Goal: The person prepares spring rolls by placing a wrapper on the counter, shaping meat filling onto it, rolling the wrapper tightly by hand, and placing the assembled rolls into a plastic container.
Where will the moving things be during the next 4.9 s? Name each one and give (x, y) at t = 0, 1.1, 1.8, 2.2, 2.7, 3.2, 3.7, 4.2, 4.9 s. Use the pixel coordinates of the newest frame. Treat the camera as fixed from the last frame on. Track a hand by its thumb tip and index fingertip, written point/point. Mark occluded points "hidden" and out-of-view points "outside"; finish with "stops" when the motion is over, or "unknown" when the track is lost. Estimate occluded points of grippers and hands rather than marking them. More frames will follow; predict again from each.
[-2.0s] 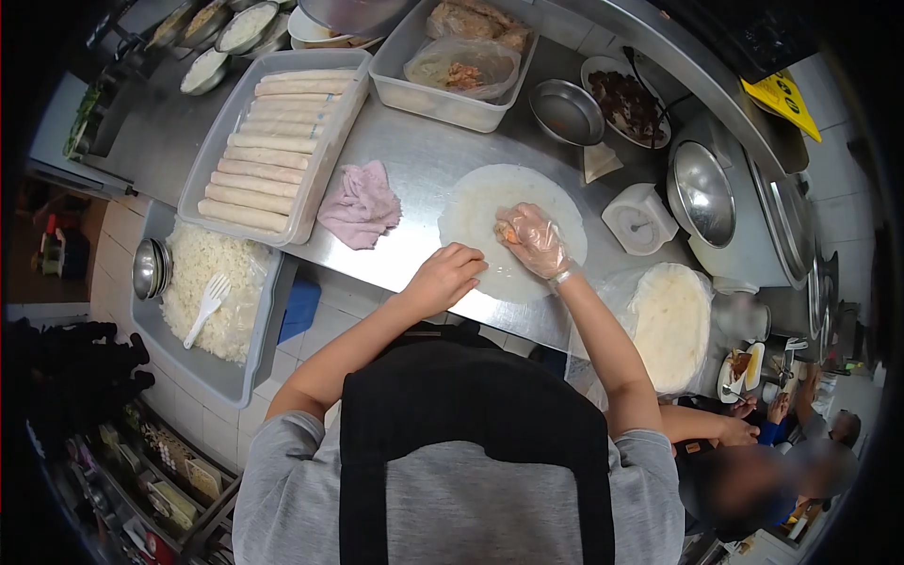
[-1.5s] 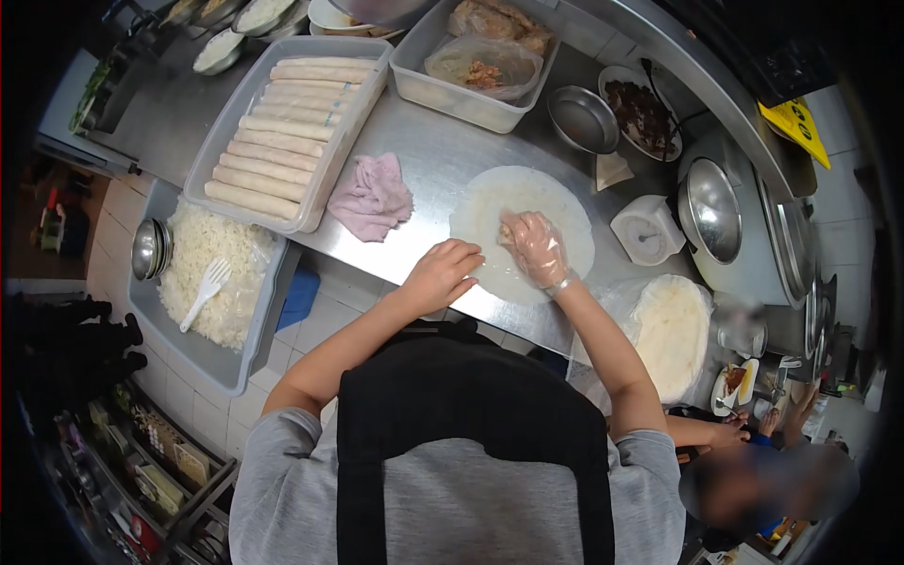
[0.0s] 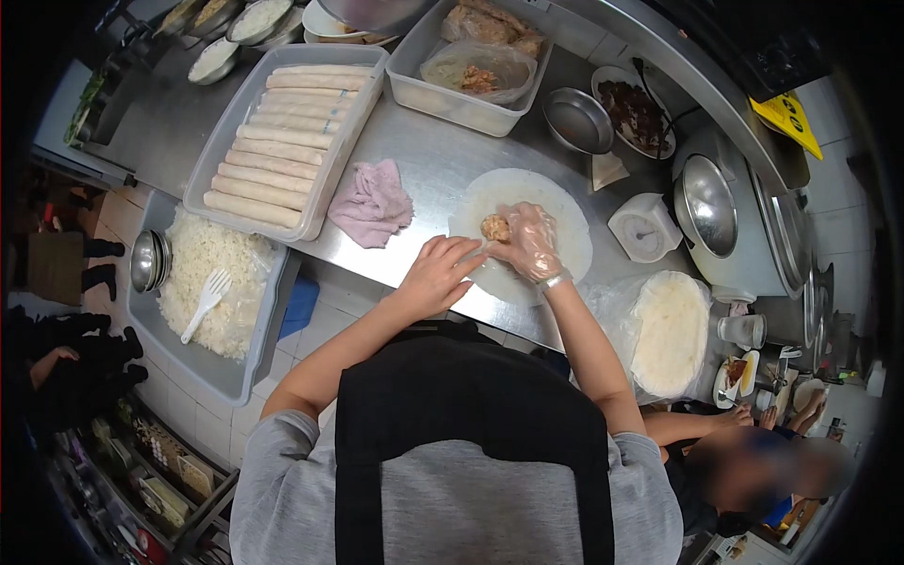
left hand: (469, 276)/(481, 252) (458, 276)/(465, 254) (456, 277)/(463, 255) (452, 265)/(460, 240) (466, 239)/(465, 184) stops
right hand: (491, 235)/(501, 218) (498, 238)/(505, 211) (474, 220)/(484, 215) (513, 207)/(513, 195) (475, 218)/(479, 210) (496, 234)/(504, 213) (501, 227)/(504, 214) (507, 241)/(517, 224) (513, 242)/(522, 217)

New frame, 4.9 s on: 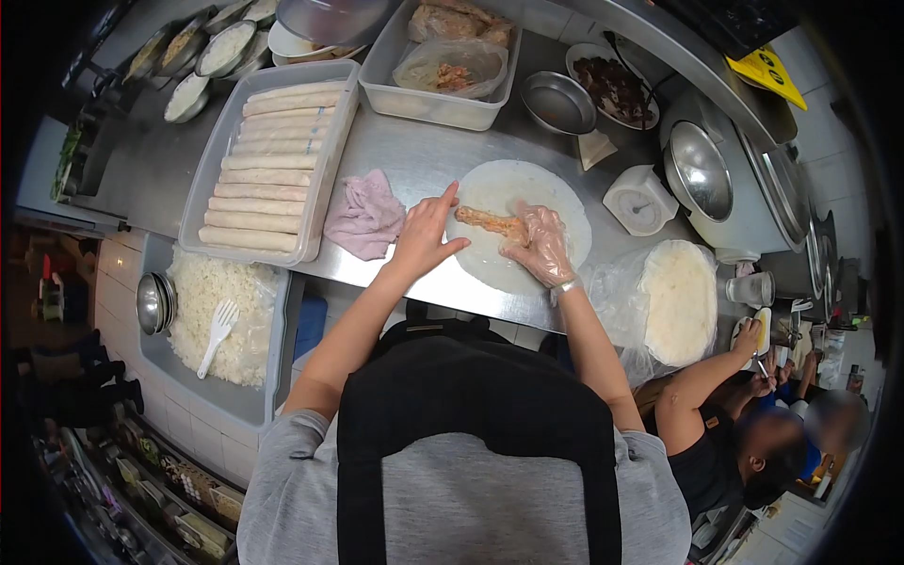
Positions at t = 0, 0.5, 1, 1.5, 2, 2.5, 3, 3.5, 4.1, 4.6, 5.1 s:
right hand: (511, 234)/(516, 208) (500, 233)/(506, 215) (508, 236)/(513, 213) (518, 238)/(524, 217) (523, 230)/(521, 209) (521, 241)/(526, 217) (525, 231)/(523, 214) (523, 245)/(527, 217) (522, 238)/(528, 216) (536, 245)/(539, 218) (546, 241)/(549, 215)

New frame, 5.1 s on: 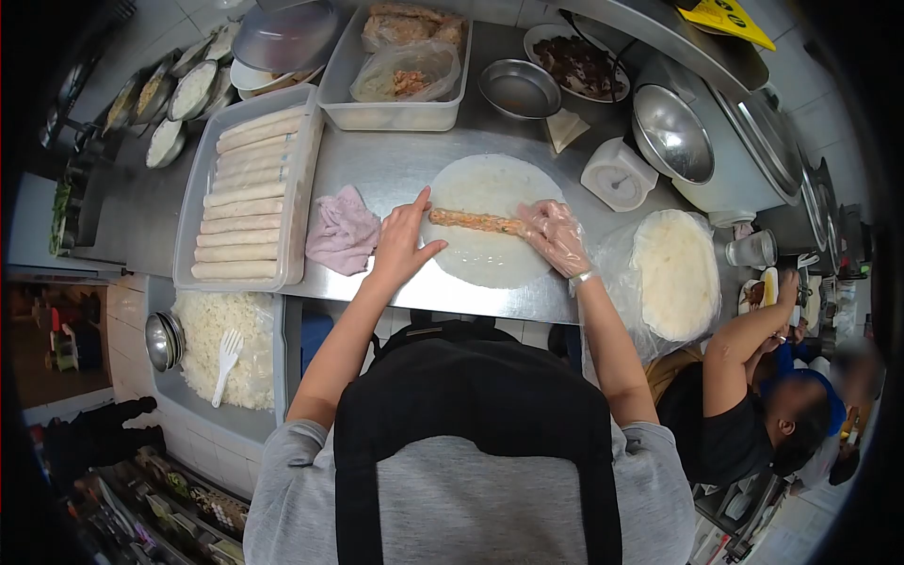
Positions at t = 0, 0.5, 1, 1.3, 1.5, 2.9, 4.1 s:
right hand: (524, 231)/(524, 204) (513, 233)/(517, 209) (524, 234)/(520, 211) (538, 235)/(538, 208) (539, 232)/(534, 212) (539, 237)/(542, 216) (447, 223)/(449, 206)

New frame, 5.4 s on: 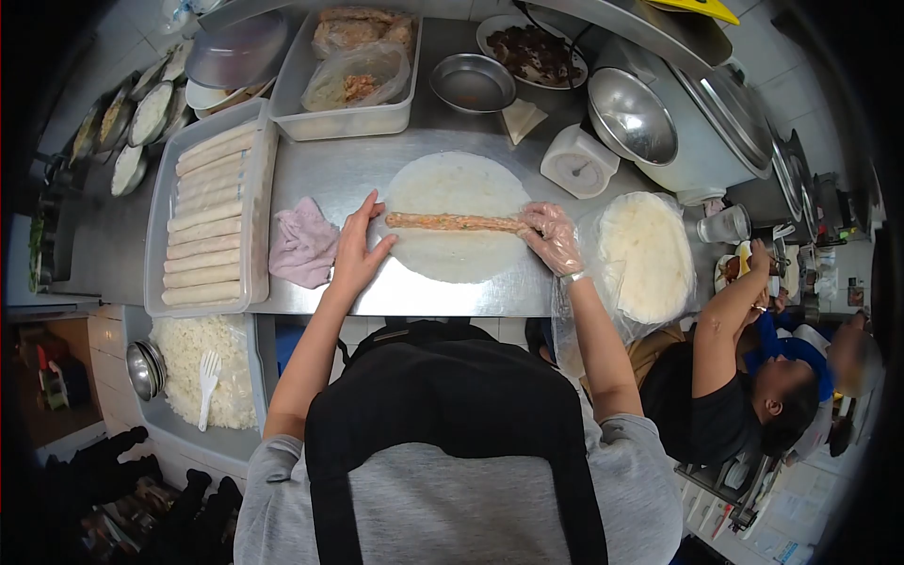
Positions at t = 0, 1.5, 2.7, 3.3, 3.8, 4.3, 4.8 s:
round white spring roll wrapper: (456, 218) (457, 193) (456, 194) (459, 198) (452, 200) stops
left hand: (394, 237)/(373, 188) (442, 208)/(449, 182) (492, 219)/(488, 199) (516, 227)/(514, 206) (470, 222)/(462, 197) (414, 217)/(411, 199) (436, 220)/(431, 202)
right hand: (521, 233)/(520, 212) (505, 180)/(509, 169) (462, 149)/(472, 160) (458, 151)/(470, 163) (419, 158)/(432, 164) (429, 152)/(438, 162) (427, 154)/(439, 163)

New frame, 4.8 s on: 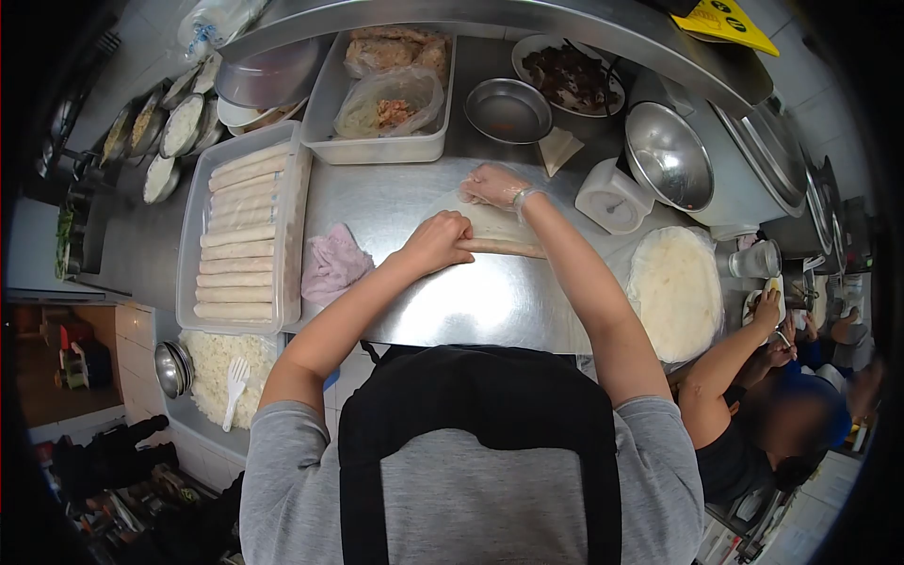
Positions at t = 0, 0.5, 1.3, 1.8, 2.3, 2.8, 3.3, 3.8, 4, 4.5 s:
left hand: (468, 254)/(464, 236) (486, 257)/(481, 238) (514, 260)/(510, 242) (536, 263)/(531, 245) (553, 268)/(549, 249) (513, 261)/(509, 242) (440, 255)/(434, 238) (467, 258)/(461, 239) (475, 261)/(471, 241) (504, 262)/(500, 241)
right hand: (461, 185)/(473, 194) (461, 183)/(469, 195) (479, 183)/(484, 198) (479, 182)/(484, 197) (479, 182)/(481, 196) (474, 182)/(480, 195) (457, 192)/(469, 201) stops

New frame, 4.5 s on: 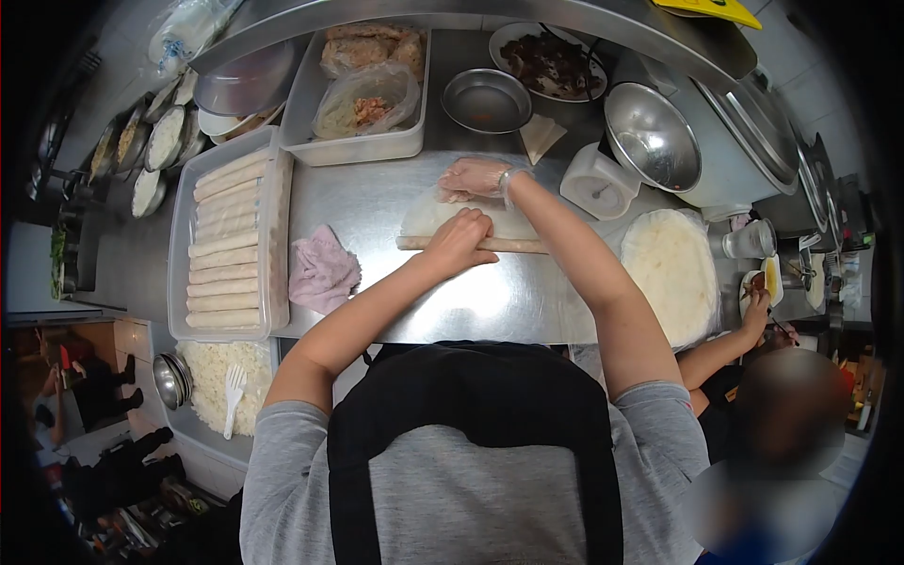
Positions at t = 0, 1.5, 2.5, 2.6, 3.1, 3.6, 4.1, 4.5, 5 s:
round white spring roll wrapper: (476, 232) (477, 233) (475, 221) (475, 218) (474, 210) (462, 233) (459, 235) stops
left hand: (489, 253)/(484, 233) (444, 249)/(439, 233) (476, 257)/(478, 211) (477, 249)/(477, 204) (463, 229)/(478, 207) (452, 240)/(469, 223) (472, 278)/(467, 230) (474, 277)/(467, 229) (469, 282)/(463, 237)
right hand: (434, 181)/(453, 194) (518, 251)/(526, 234) (537, 215)/(541, 209) (519, 222)/(521, 213) (504, 219)/(500, 210) (490, 230)/(488, 222) (483, 107)/(491, 99) (486, 97)/(497, 90) (471, 217)/(479, 197)

